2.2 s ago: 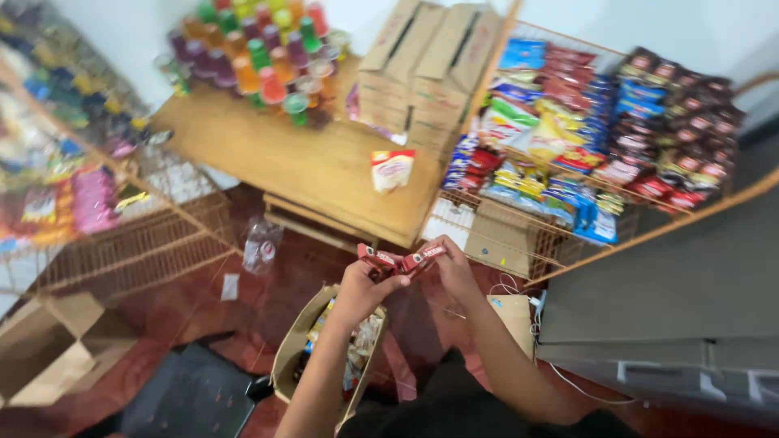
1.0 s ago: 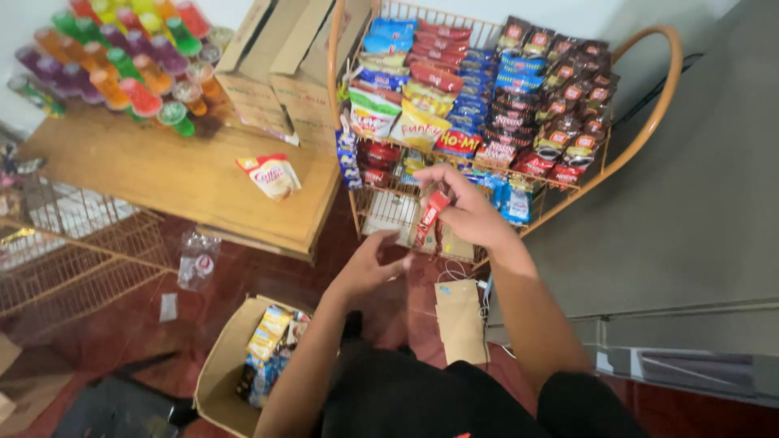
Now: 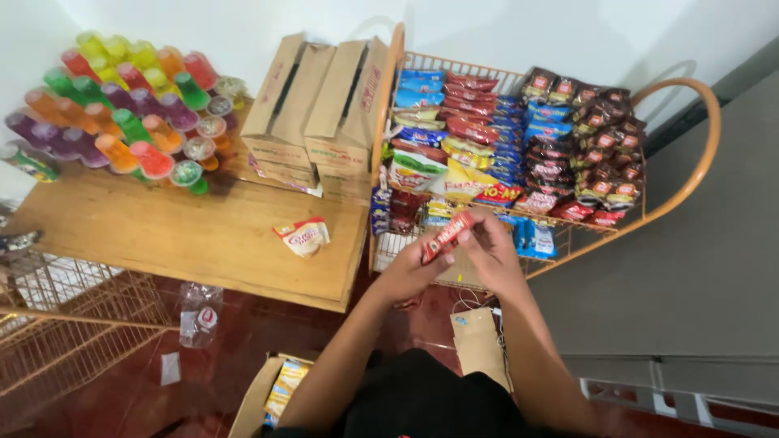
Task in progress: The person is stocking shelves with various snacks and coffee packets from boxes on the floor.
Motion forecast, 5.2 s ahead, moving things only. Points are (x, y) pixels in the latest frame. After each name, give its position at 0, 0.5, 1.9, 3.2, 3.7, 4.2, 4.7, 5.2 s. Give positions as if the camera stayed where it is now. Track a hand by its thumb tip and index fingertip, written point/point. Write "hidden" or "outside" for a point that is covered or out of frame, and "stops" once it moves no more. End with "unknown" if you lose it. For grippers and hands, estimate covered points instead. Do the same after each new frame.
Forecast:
red Nescafe sachet strip: (446, 237) (404, 240) (407, 213) (442, 218) (500, 228) (537, 239) (556, 215) (562, 175)
left hand: (453, 260)/(453, 245) (377, 243)/(388, 231) (401, 218)/(402, 217) (394, 273)/(401, 266) (399, 273)/(401, 263) (409, 285)/(409, 280) (421, 241)/(422, 235) (431, 174)/(424, 174)
right hand: (463, 233)/(461, 225) (424, 214)/(409, 208) (416, 213)/(407, 201) (475, 171)/(473, 172) (530, 184)/(522, 185) (582, 209)/(569, 211) (637, 199)/(617, 206) (654, 162)/(632, 167)

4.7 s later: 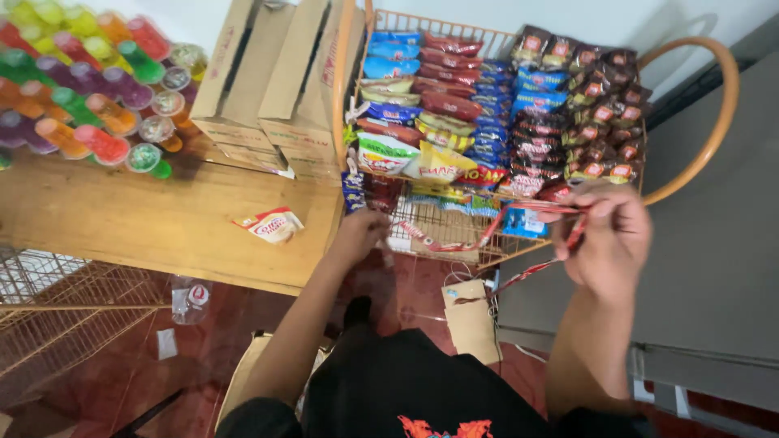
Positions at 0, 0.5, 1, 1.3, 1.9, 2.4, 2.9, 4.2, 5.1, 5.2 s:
red Nescafe sachet strip: (523, 208) (527, 167) (522, 160) (515, 149) (533, 163) (528, 148) (520, 174) (532, 153) (544, 122) (549, 120)
left hand: (385, 231)/(386, 224) (390, 159)/(383, 159) (385, 163)/(382, 155) (398, 182)/(390, 160) (408, 264)/(431, 263) (413, 199)/(416, 193) (401, 173)/(403, 169) (401, 195)/(400, 193) (401, 186)/(405, 189) (402, 184)/(407, 187)
right hand: (607, 203)/(585, 208) (626, 163)/(600, 167) (606, 152)/(587, 158) (610, 155)/(587, 157) (607, 166)/(582, 169) (612, 163)/(588, 165) (597, 180)/(571, 178) (621, 177)/(596, 176) (624, 171)/(602, 168) (627, 169)/(606, 166)

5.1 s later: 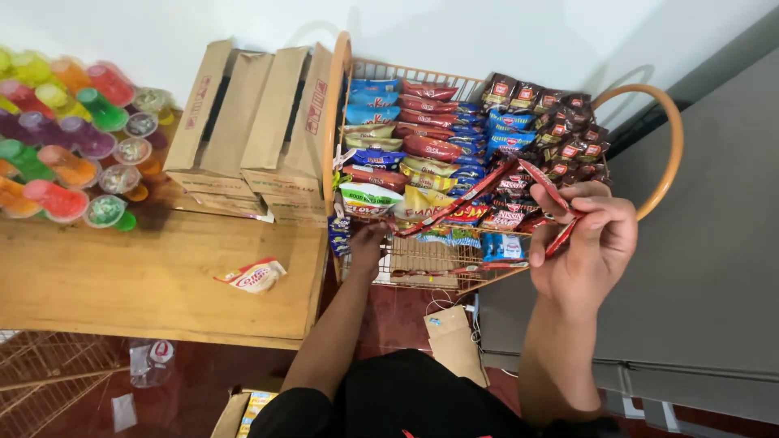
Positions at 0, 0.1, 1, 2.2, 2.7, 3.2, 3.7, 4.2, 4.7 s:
red Nescafe sachet strip: (517, 164) (521, 162) (423, 193) (399, 228) (386, 235) (385, 235) (383, 233) (384, 232) (379, 245)
left hand: (384, 224)/(387, 227) (384, 223)/(389, 226) (364, 274)/(367, 275) (370, 266)/(365, 263) (374, 266)/(367, 250) (386, 240)/(387, 240) (384, 251)/(380, 243) (386, 251)/(383, 235) (375, 271)/(364, 264)
right hand: (601, 216)/(580, 213) (602, 214)/(583, 211) (459, 189)/(450, 190) (407, 217)/(405, 214) (395, 228)/(399, 222) (395, 225)/(400, 219) (396, 234)/(406, 233) (383, 235)/(386, 227) (390, 252)/(397, 235)

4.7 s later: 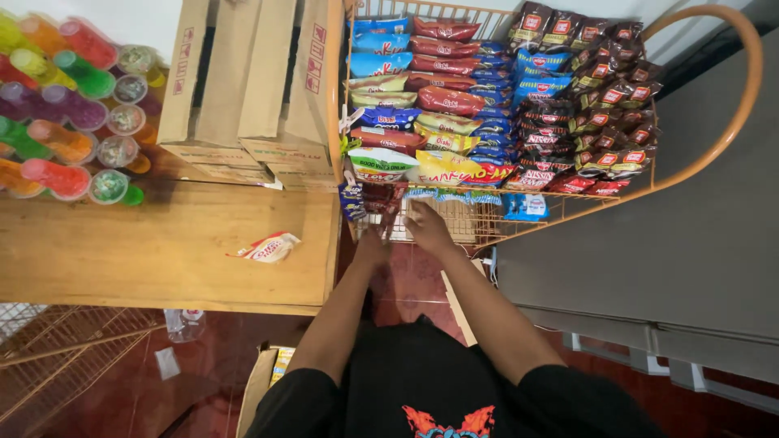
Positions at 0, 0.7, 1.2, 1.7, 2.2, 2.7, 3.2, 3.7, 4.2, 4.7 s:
red Nescafe sachet strip: (392, 209) (389, 199) (395, 190) (397, 195) (399, 208) (399, 208) (400, 202) (389, 201) stops
left hand: (389, 235)/(377, 227) (388, 198)/(374, 187) (397, 190)/(391, 186) (392, 196)/(387, 192) (396, 244)/(396, 236) (406, 263)/(399, 261) (407, 209)/(382, 191) (401, 215)/(392, 215) (389, 242)/(384, 231) (384, 241)/(391, 236)
right hand: (404, 217)/(411, 198) (402, 212)/(401, 201) (397, 193)/(398, 181) (396, 197)/(400, 188) (433, 238)/(432, 230) (450, 254)/(445, 249) (439, 251)/(436, 249) (428, 238)/(424, 233) (415, 234)/(411, 233) (413, 232)/(403, 230)

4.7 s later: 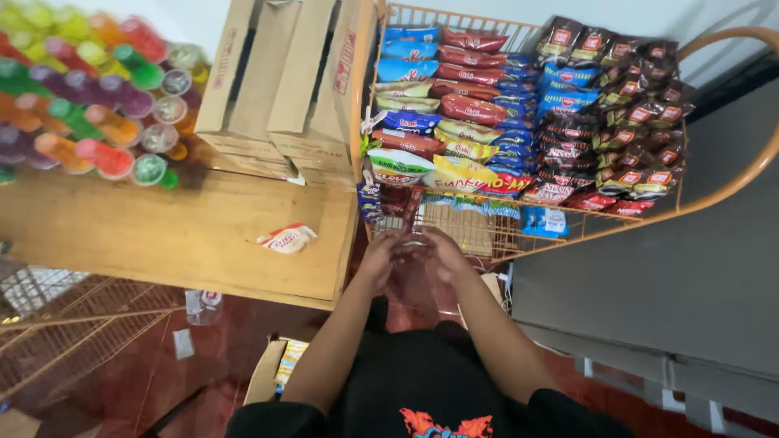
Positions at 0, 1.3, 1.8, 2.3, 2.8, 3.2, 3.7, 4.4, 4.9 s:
yellow Energen sachet strip: (290, 363) (290, 363) (290, 363) (290, 363) (290, 363) (290, 360) (282, 377) (188, 424) outside
left hand: (395, 237)/(403, 233) (357, 429)/(360, 412) outside outside (304, 415)/(303, 409) (310, 406)/(306, 403) (306, 426)/(304, 423) outside outside
right hand: (425, 232)/(415, 229) (367, 360)/(356, 367) (323, 412)/(316, 418) (320, 391)/(313, 400) (313, 355)/(313, 357) (298, 348)/(299, 332) (294, 382)/(296, 375) outside outside

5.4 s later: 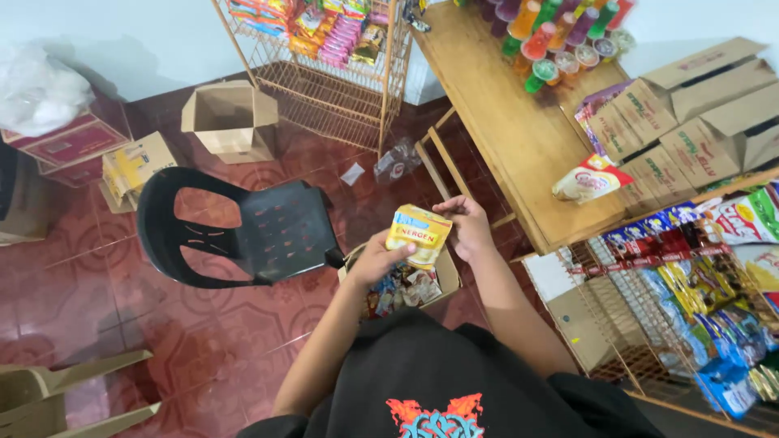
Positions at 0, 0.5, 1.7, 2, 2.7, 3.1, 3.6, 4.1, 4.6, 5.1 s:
yellow Energen sachet strip: (417, 236) (422, 251) (458, 367) (448, 389) (407, 402) (381, 379) (382, 376) (394, 405) (404, 412) (428, 381)
left hand: (413, 247)/(420, 236) (404, 239)/(401, 240) (454, 354)/(450, 338) (441, 380)/(428, 360) (411, 357)/(425, 379) (386, 351)/(402, 339) (387, 371)/(401, 363) (394, 407)/(407, 393) (414, 400)/(419, 397) (417, 392)/(428, 383)
right hand: (443, 213)/(446, 204) (437, 235)/(441, 226) (471, 364)/(464, 358) (461, 393)/(457, 387) (428, 417)/(425, 405) (382, 404)/(381, 396) (404, 387)/(401, 383) (425, 404)/(421, 397) (431, 408)/(431, 400) (452, 396)/(457, 385)

